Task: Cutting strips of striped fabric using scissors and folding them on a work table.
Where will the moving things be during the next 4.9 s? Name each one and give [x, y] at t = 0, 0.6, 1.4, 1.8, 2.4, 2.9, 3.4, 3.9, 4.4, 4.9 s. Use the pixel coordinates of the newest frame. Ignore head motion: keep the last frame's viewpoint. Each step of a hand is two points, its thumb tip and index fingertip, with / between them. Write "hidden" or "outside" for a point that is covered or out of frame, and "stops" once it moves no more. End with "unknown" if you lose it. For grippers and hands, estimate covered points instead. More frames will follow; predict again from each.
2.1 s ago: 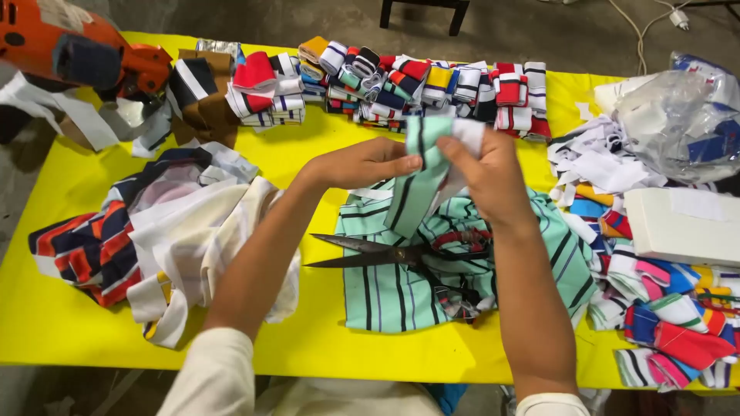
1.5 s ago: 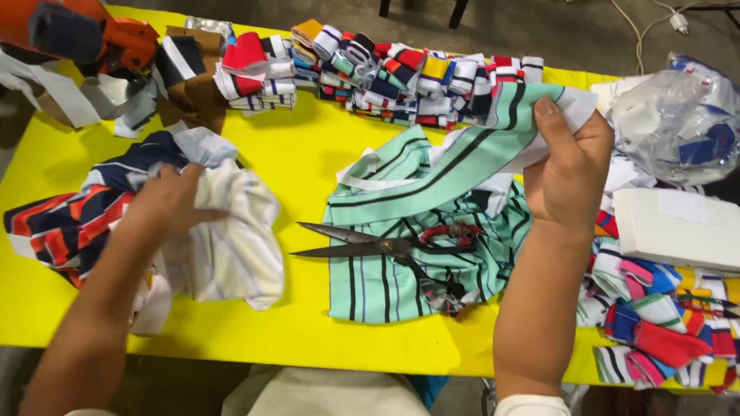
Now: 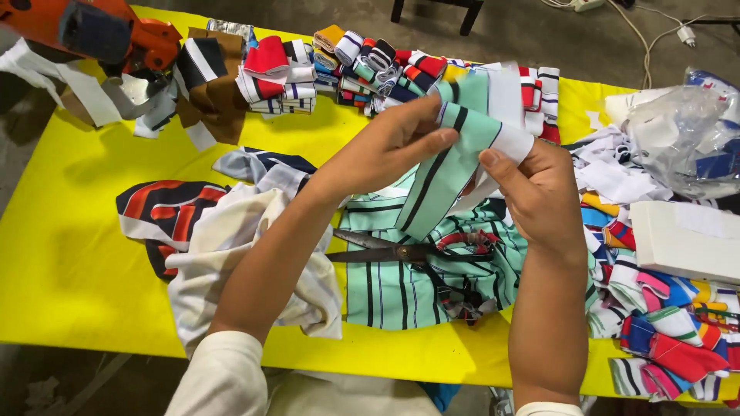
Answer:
mint striped fabric strip with white edge: [462, 139] [439, 143] [409, 134] [400, 129] [384, 120] [370, 92] [362, 76] [344, 75] [364, 74] [386, 84]
large black scissors with cloth-wrapped handles: [404, 252] [404, 252] [404, 252] [407, 250] [412, 244] [467, 196] [441, 172] [410, 186] [415, 185] [421, 181]
left hand: [451, 139]/[466, 115] [441, 116]/[443, 140] [428, 106]/[408, 107] [413, 113]/[396, 94] [395, 96]/[383, 81] [369, 64]/[355, 44] [348, 39]/[347, 23] [320, 24]/[321, 17] [372, 49]/[359, 39] [393, 56]/[384, 51]
right hand: [489, 152]/[471, 128] [453, 167]/[438, 168] [454, 280]/[458, 258] [465, 294]/[452, 256] [472, 259]/[443, 250] [531, 255]/[487, 223] [452, 242]/[436, 234] [422, 259]/[412, 252] [422, 258]/[415, 249] [418, 252]/[415, 243]

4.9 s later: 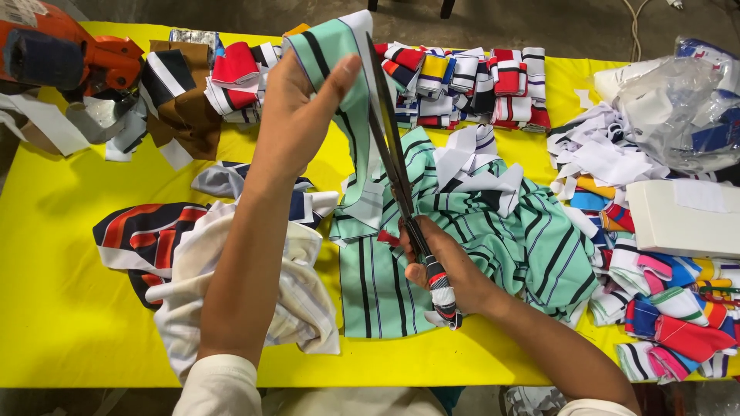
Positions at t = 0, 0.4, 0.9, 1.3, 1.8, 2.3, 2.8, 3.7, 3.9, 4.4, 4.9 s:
mint striped fabric strip with white edge: [353, 92] [354, 99] [379, 98] [376, 91] [378, 93] [376, 93] [374, 93] stops
left hand: [355, 64]/[348, 57] [355, 60]/[354, 59] [412, 102]/[392, 71] [390, 90]/[383, 68] [389, 87]/[387, 68] [389, 85]/[388, 68] [384, 87]/[380, 71] [381, 85]/[380, 64] [381, 85]/[383, 62] [381, 81]/[383, 56] [379, 81]/[379, 55]
right hand: [406, 265]/[403, 252] [402, 266]/[397, 254] [414, 257]/[404, 250] [414, 263]/[402, 247] [412, 261]/[408, 255] [406, 257]/[410, 257] [403, 253]/[413, 256] [402, 252]/[415, 260] [402, 250]/[415, 260] [402, 249]/[417, 260] [402, 247]/[420, 257]

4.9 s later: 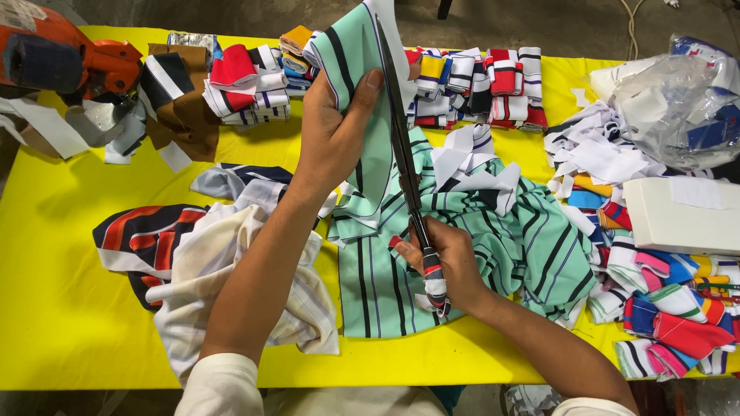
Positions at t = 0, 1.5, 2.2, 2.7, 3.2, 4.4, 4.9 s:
mint striped fabric strip with white edge: [365, 92] [341, 87] [323, 97] [422, 194] [438, 156] [354, 134] [362, 148]
large black scissors with cloth-wrapped handles: [409, 185] [395, 179] [406, 244] [402, 245] [402, 245] [404, 238] [405, 238]
left hand: [376, 80]/[375, 55] [334, 58]/[349, 58] [323, 86]/[335, 71] [437, 195]/[436, 195] [424, 194]/[452, 135] [371, 97]/[372, 76] [381, 98]/[375, 121]
right hand: [400, 244]/[418, 254] [399, 255]/[405, 248] [471, 269]/[447, 222] [438, 154]/[433, 151] [478, 133]/[462, 136] [475, 263]/[463, 237] [472, 251]/[451, 232]

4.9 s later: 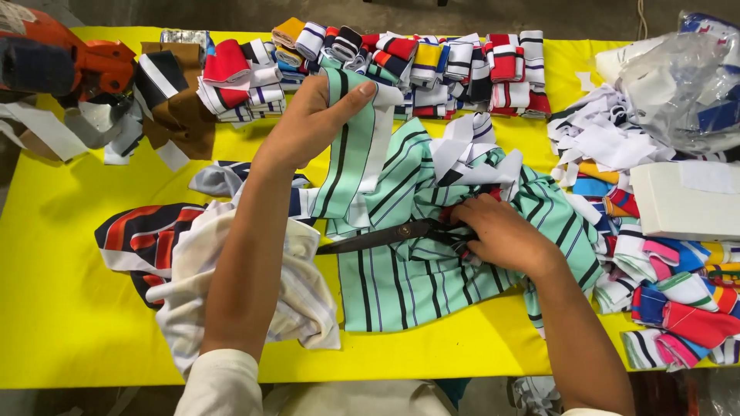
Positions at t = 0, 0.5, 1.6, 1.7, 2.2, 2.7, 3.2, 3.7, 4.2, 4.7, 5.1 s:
mint striped fabric strip with white edge: [356, 141] [353, 115] [336, 96] [337, 95] [337, 96] [334, 88] [341, 85] [348, 92] [358, 97] [350, 99] [359, 98]
large black scissors with cloth-wrapped handles: [405, 231] [408, 229] [488, 112] [486, 93] [476, 124] [414, 213] [407, 193] [397, 169] [394, 168] [387, 175] [393, 175]
large mint striped cloth: [460, 237] [460, 237] [413, 234] [416, 231] [440, 236] stops
left hand: [373, 89]/[368, 112] [352, 86]/[343, 56] [343, 75]/[327, 41] [346, 76]/[330, 45] [331, 59]/[336, 47] [317, 43]/[323, 9] [354, 60]/[330, 34] [346, 50]/[345, 68] [354, 58]/[351, 35] [326, 54]/[325, 49] [328, 57]/[323, 34]
right hand: [474, 242]/[452, 224] [473, 234]/[448, 220] [465, 241]/[454, 190] [454, 218]/[455, 168] [495, 187]/[457, 183] [444, 311]/[424, 270] [427, 291]/[413, 245] [402, 250]/[405, 218] [401, 256]/[404, 223] [395, 267]/[397, 229] [405, 268]/[396, 229]

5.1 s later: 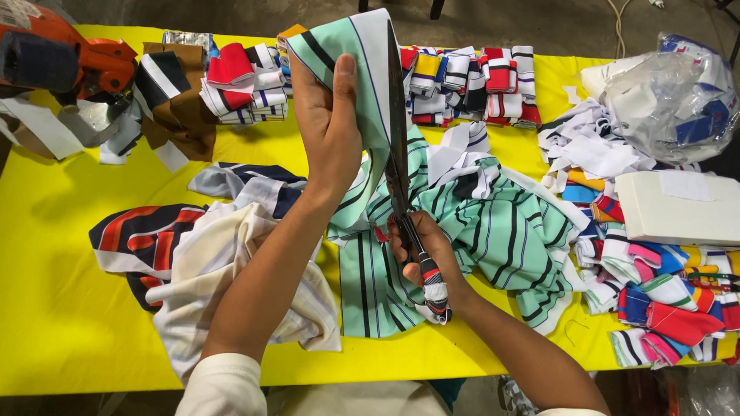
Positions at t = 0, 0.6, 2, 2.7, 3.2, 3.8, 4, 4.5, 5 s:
mint striped fabric strip with white edge: [370, 104] [369, 104] [369, 103] [367, 104] [373, 104] [381, 99] stops
left hand: [343, 64]/[337, 42] [340, 63]/[328, 29] [342, 67]/[323, 27] [339, 67]/[321, 33] [351, 73]/[318, 25] [363, 76]/[342, 34] [361, 76]/[337, 33] [372, 84]/[342, 37] [368, 82]/[342, 34]
right hand: [410, 269]/[398, 232] [404, 266]/[399, 237] [400, 265]/[400, 241] [397, 262]/[403, 244] [403, 269]/[405, 242] [399, 261]/[408, 242] [396, 257]/[405, 244] [407, 266]/[411, 241] [397, 256]/[408, 242]

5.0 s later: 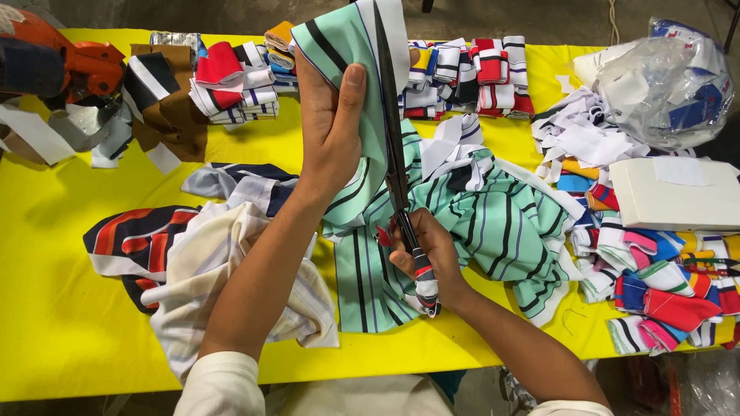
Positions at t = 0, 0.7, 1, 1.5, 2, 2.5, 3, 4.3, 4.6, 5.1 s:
mint striped fabric strip with white edge: [372, 92] [382, 99] [387, 99] [386, 99] [384, 99] [384, 98] [286, 88] [478, 154] [525, 134] [512, 162]
large black scissors with cloth-wrapped handles: [398, 179] [405, 180] [406, 180] [406, 179] [405, 180] [405, 179] [426, 236] [414, 242] stops
left hand: [353, 75]/[325, 27] [370, 83]/[352, 36] [375, 87]/[357, 39] [375, 87]/[361, 43] [372, 85]/[352, 34] [372, 84]/[356, 36] [261, 29]/outside [427, 221]/[443, 222] [375, 209]/[386, 216] [362, 164]/[350, 116]
right hand: [391, 251]/[402, 237] [405, 262]/[407, 235] [405, 258]/[409, 235] [397, 253]/[407, 235] [396, 249]/[407, 238] [395, 249]/[407, 238] [459, 295]/[470, 255] [530, 91]/[551, 92] [694, 73]/[707, 73] [648, 59]/[662, 63]

